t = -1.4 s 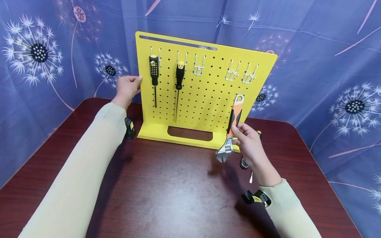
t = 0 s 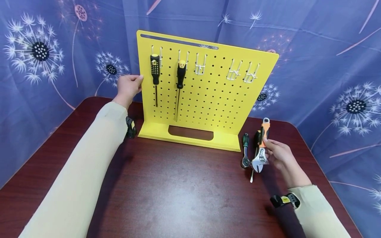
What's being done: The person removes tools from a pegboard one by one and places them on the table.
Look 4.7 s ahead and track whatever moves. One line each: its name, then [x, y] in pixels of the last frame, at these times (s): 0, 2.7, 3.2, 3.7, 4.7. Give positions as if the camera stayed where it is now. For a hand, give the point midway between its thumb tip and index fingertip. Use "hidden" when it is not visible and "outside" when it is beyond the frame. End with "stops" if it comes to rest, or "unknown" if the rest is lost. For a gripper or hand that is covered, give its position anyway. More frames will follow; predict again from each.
orange-handled adjustable wrench: [263, 145] hidden [269, 159] stops

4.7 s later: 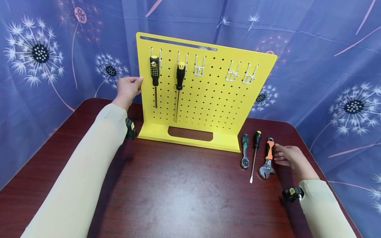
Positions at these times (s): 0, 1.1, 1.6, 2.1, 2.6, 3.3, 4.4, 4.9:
long screwdriver with black handle and yellow cap: [179, 91] [179, 91] [179, 91] [179, 91] [179, 91] [178, 93] [178, 98] [185, 107]
right hand: [279, 145] [209, 101] [190, 95] [183, 90] [181, 88] [179, 90] [179, 93] [187, 104]

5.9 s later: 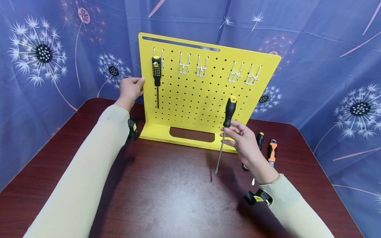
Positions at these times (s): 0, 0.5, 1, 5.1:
long screwdriver with black handle and yellow cap: [226, 130] [245, 134] [265, 141] [288, 164]
right hand: [228, 125] [247, 128] [267, 135] unknown

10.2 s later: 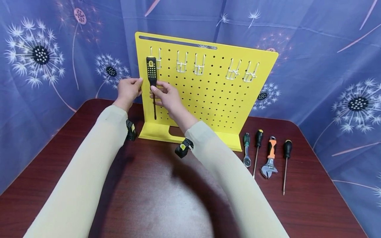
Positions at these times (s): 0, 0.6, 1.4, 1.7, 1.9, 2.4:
screwdriver with yellow-dotted black handle: [153, 86] [152, 89] [177, 111] [195, 119] [206, 122] [229, 130]
right hand: [154, 84] [153, 88] [177, 111] [195, 118] [205, 121] [228, 128]

